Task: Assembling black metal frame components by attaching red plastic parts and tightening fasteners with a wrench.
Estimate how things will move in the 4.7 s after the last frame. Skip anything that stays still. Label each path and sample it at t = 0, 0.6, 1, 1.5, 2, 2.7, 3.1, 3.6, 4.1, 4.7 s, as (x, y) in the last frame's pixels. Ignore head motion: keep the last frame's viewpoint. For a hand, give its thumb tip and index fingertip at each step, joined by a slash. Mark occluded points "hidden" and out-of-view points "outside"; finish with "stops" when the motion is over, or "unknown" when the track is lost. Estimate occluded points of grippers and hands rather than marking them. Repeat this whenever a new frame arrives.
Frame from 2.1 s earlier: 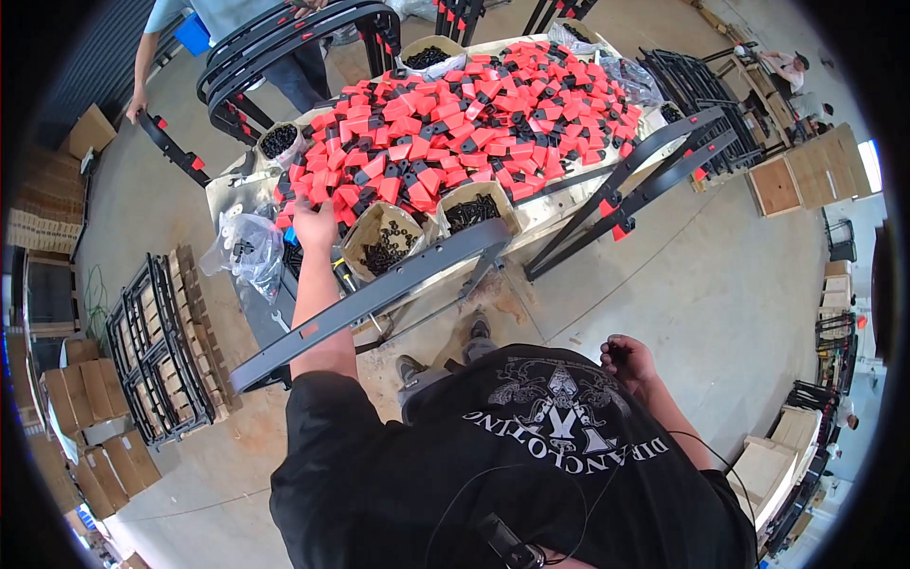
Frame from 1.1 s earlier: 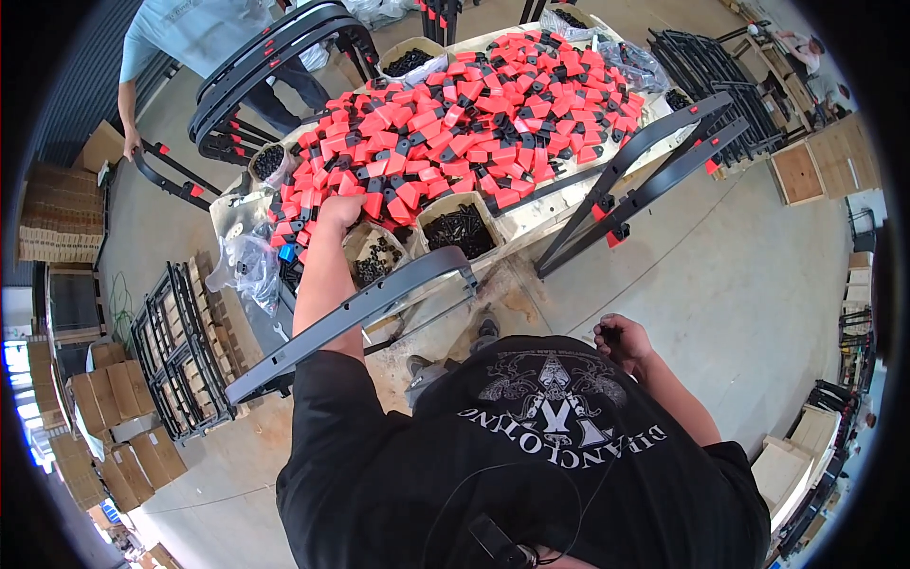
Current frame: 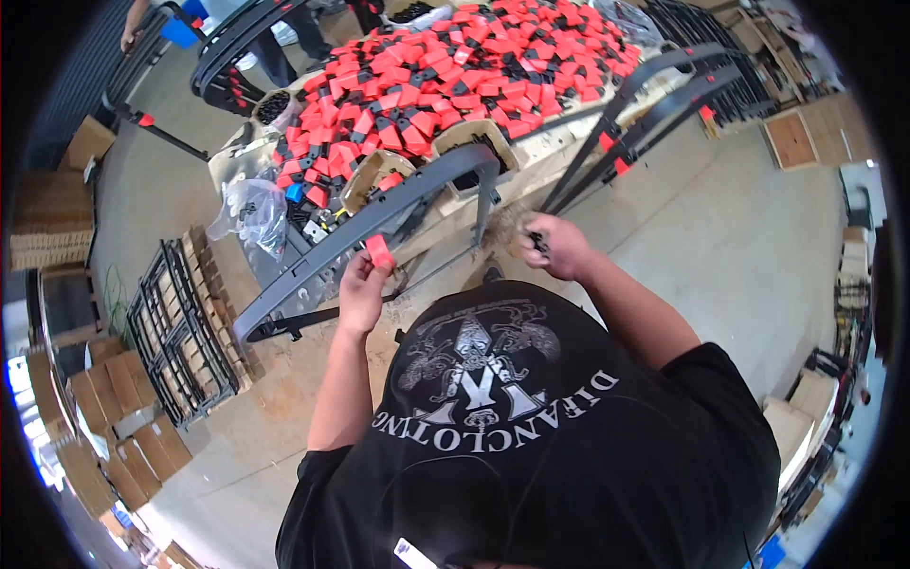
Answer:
red and black plastic part: (378, 252) (402, 298) (456, 264) (486, 244) (500, 235) (502, 223) (498, 221) (498, 221) (491, 220) (501, 198)
handful of black bolts and nuts: (537, 242) (499, 260) (553, 229) (560, 220) (531, 211) (519, 205) (514, 205) hidden hidden (530, 223)
left hand: (383, 259)/(382, 253) (393, 284)/(401, 282) (446, 249)/(454, 248) (492, 239)/(491, 230) (505, 228)/(500, 225) (498, 217)/(500, 206) (495, 219)/(495, 210) (494, 217)/(491, 216) (494, 221)/(486, 218) (525, 232)/(518, 215)
right hand: (535, 225)/(532, 231) (495, 252)/(482, 245) (550, 233)/(545, 225) (542, 212)/(542, 214) (520, 199)/(514, 203) (506, 191)/(502, 195) (497, 190)/(498, 200) (491, 188)/(506, 206) (489, 194)/(489, 206) (519, 171)/(499, 216)

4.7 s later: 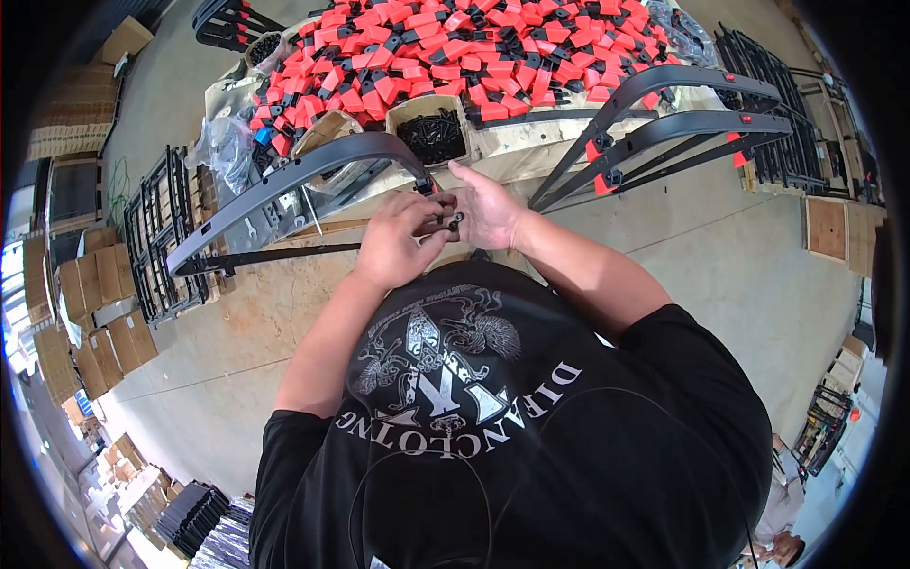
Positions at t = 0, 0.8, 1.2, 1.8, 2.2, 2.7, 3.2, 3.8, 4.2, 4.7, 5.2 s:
red and black plastic part: hidden hidden hidden hidden hidden hidden hidden hidden (333, 218) (310, 273) (258, 305)
handful of black bolts and nuts: (449, 222) (405, 213) (410, 203) (405, 205) (401, 207) (397, 209) hidden hidden hidden (293, 286) (248, 306)
left hand: (439, 231)/(434, 211) (402, 189)/(410, 198) (406, 179)/(408, 199) (411, 192)/(411, 191) (401, 194)/(396, 190) (398, 182)/(408, 189) (409, 187)/(410, 185) (336, 144)/(334, 149) (331, 222)/(322, 194) (291, 295)/(292, 268) (253, 315)/(250, 305)
right hand: (455, 162)/(421, 206) (429, 190)/(438, 183) (429, 187)/(440, 182) (429, 189)/(439, 183) (429, 189)/(438, 182) (430, 189)/(439, 182) (430, 188)/(440, 183) (547, 239)/(548, 243) (461, 233)/(464, 241) (302, 258)/(290, 269) (252, 294)/(251, 300)

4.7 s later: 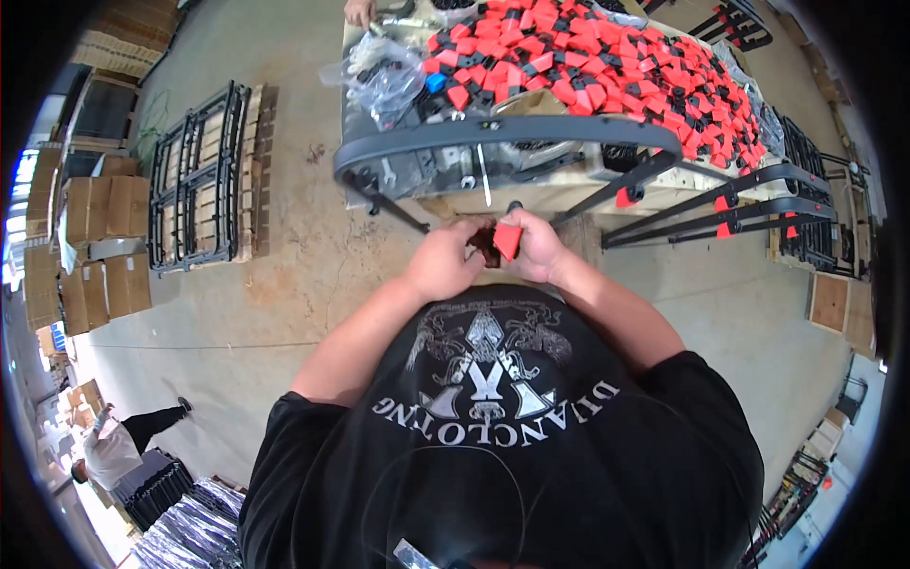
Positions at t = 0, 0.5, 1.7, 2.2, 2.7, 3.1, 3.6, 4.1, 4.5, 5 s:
red and black plastic part: (508, 236) (416, 257) (381, 227) (384, 226) (386, 226) (384, 225) (388, 221) (379, 213) stops
handful of black bolts and nuts: (482, 245) (390, 256) (348, 229) (357, 218) (359, 218) (364, 219) (375, 231) (388, 245) (392, 242) (351, 229)
left hand: (486, 253)/(491, 223) (397, 269)/(393, 256) (346, 214)/(355, 212) (351, 206)/(359, 207) (350, 209)/(355, 210) (357, 208)/(361, 208) (368, 214)/(372, 220) (387, 252)/(388, 233) (386, 250)/(384, 238) (373, 229)/(368, 229)
right hand: (502, 216)/(477, 225) (410, 241)/(400, 249) (372, 248)/(379, 222) (376, 244)/(381, 230) (377, 242)/(381, 234) (376, 242)/(381, 231) (379, 238)/(383, 231) (409, 200)/(384, 221) (398, 224)/(389, 233) (394, 223)/(391, 224)

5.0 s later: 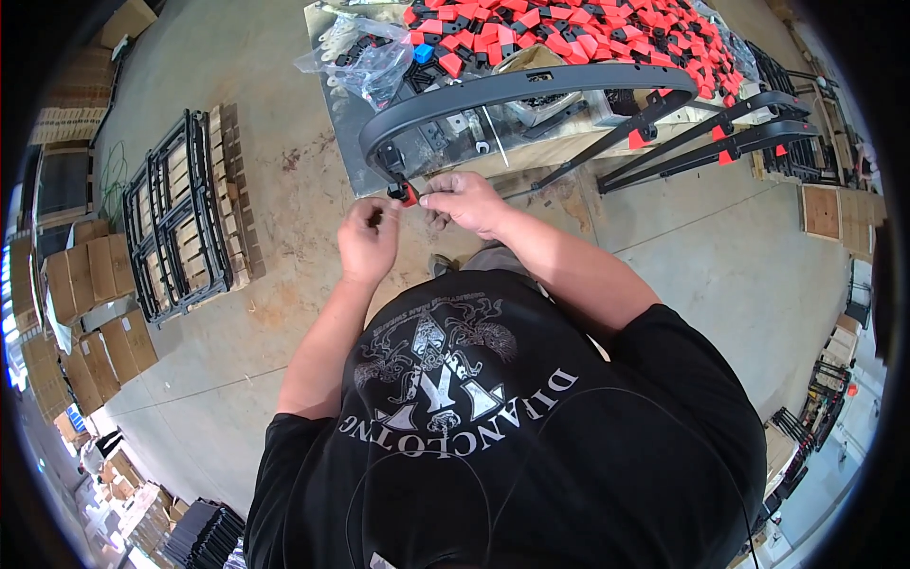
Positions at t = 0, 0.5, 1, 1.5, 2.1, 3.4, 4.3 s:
yellow and black T-handle wrench: (495, 137) (495, 137) (495, 137) (495, 137) (495, 137) hidden (430, 183)
left hand: (400, 212)/(394, 213) (393, 198)/(383, 207) (392, 196)/(385, 210) (392, 197)/(386, 210) (392, 196)/(385, 209) (390, 202)/(383, 209) (451, 203)/(435, 163)
right hand: (421, 201)/(417, 203) (410, 193)/(407, 187) (404, 179)/(413, 198) (405, 180)/(409, 199) (404, 178)/(406, 192) (471, 137)/(476, 129) (498, 206)/(480, 182)

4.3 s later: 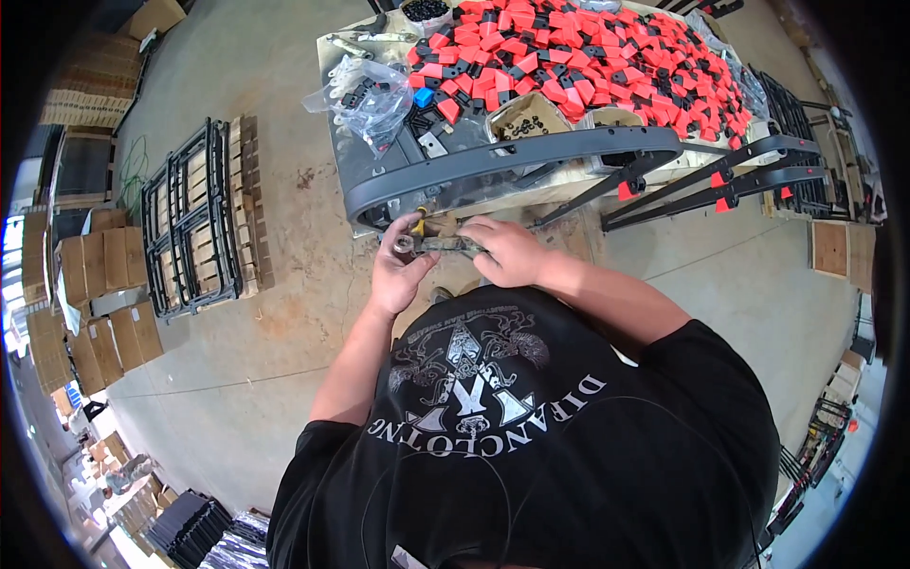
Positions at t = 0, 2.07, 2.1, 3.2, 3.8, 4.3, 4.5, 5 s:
yellow and black T-handle wrench: (419, 230) (367, 297) (366, 298) (371, 301) (373, 300) (370, 306) (371, 305) (382, 301)
metal ratchet wrench: (438, 245) (412, 232) (411, 232) (407, 234) (411, 233) (410, 283) (409, 285) (412, 237)
left hand: (434, 253)/(422, 215) (368, 237)/(367, 238) (368, 236)/(368, 237) (373, 236)/(373, 240) stops
right hand: (477, 259)/(463, 235) (415, 255)/(423, 237) (414, 253)/(423, 235) (409, 271)/(414, 268) (412, 258)/(420, 249) (400, 262)/(404, 270) (396, 256)/(403, 262) (414, 263)/(426, 257)

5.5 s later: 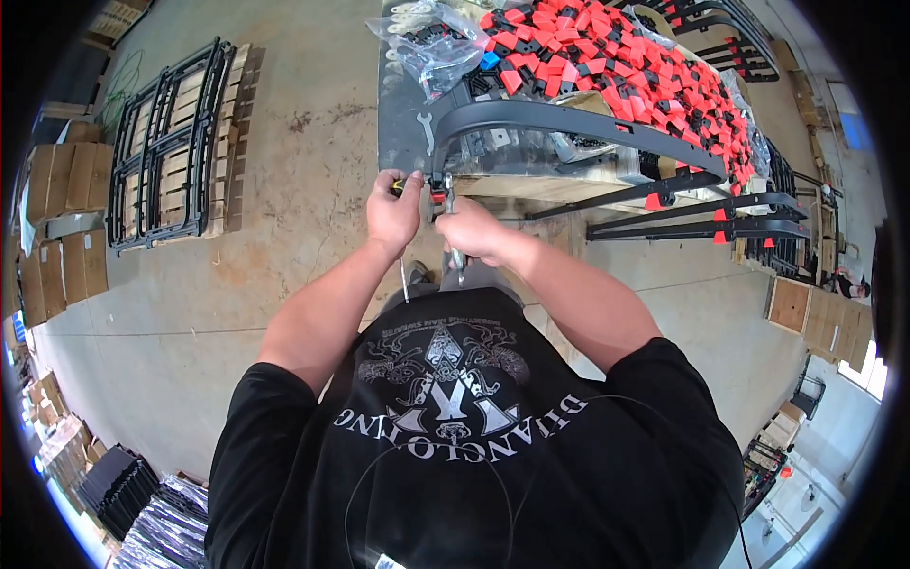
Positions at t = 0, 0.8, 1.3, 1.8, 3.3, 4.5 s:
yellow and black T-handle wrench: (401, 256) (399, 254) (394, 247) (391, 203) (625, 215) (659, 196)
metal ratchet wrench: (454, 230) (453, 219) (446, 219) (445, 213) (613, 244) (637, 231)
left hand: (418, 176)/(408, 181) (417, 174)/(409, 182) (407, 180)/(394, 177) (416, 210)/(412, 216) (626, 232)/(622, 236) (658, 218)/(642, 202)
right hand: (439, 233)/(447, 227) (442, 229)/(454, 214) (434, 247)/(454, 223) (432, 247)/(458, 220) (631, 234)/(604, 229) (670, 191)/(657, 192)

